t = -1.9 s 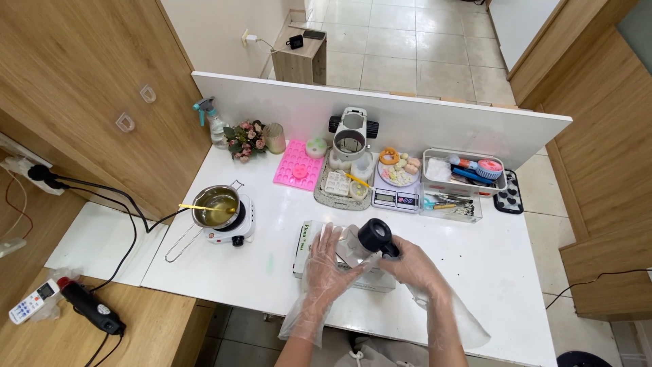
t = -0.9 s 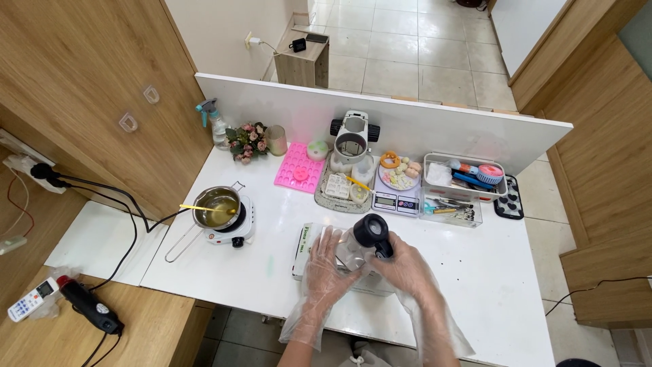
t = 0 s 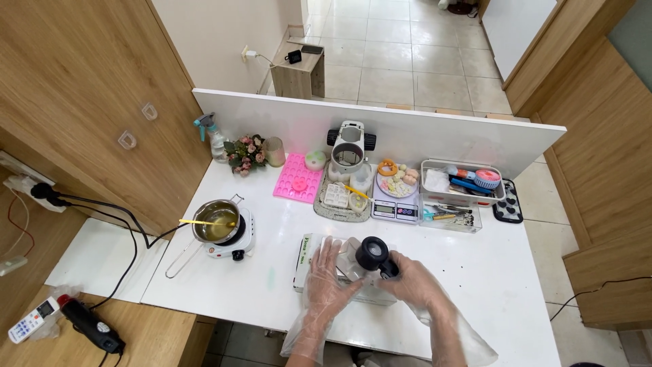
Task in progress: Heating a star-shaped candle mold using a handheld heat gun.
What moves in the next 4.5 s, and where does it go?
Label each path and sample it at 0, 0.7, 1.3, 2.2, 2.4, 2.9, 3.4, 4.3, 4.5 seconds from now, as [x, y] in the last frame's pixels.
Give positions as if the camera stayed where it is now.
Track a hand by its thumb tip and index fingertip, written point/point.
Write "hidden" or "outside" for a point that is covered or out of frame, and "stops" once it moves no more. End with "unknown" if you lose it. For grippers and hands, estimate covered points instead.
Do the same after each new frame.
black handheld heat gun: [377, 259] [388, 251] [391, 249] [393, 249] [388, 252] [386, 251] [378, 255] [377, 254] [380, 250]
left hand: [366, 283]/[336, 240] [368, 290]/[337, 241] [350, 290]/[345, 234] [356, 293]/[343, 235] [356, 287]/[343, 234] stops

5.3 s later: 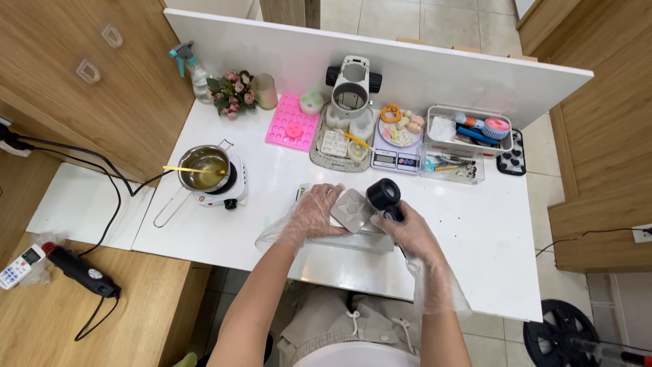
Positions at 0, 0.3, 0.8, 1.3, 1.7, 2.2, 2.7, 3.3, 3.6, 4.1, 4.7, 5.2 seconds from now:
black handheld heat gun: [387, 201] [396, 201] [399, 200] [398, 197] [400, 190] [386, 210] [390, 204] [399, 195] [380, 203] [391, 199] [367, 207] [407, 197]
right hand: [373, 223]/[382, 212] [381, 222]/[389, 211] [384, 219]/[393, 213] [385, 217]/[394, 211] [386, 213]/[392, 203] [386, 232]/[389, 215] [379, 227]/[387, 213] [386, 215]/[397, 206] [369, 223]/[379, 209] [375, 217]/[386, 207] [355, 228]/[368, 211] [392, 215]/[404, 208]

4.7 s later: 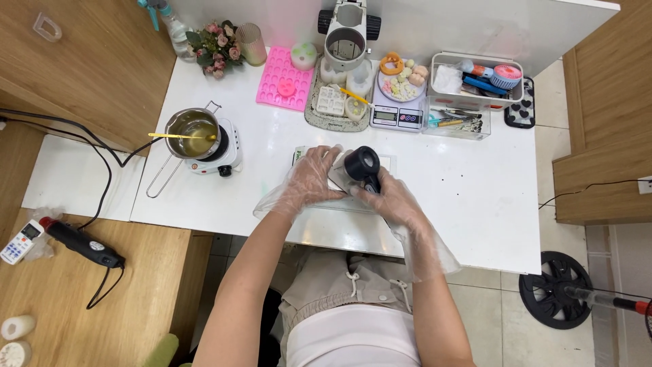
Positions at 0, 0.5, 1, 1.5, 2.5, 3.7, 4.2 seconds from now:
black handheld heat gun: [366, 169] [408, 158] [373, 165] [418, 162] [391, 159] [385, 167] [382, 166]
right hand: [353, 192]/[367, 174] [392, 177]/[405, 169] [362, 187]/[375, 168] [398, 181]/[411, 175] [375, 181]/[389, 163] [378, 189]/[382, 172] [378, 170]/[384, 182]

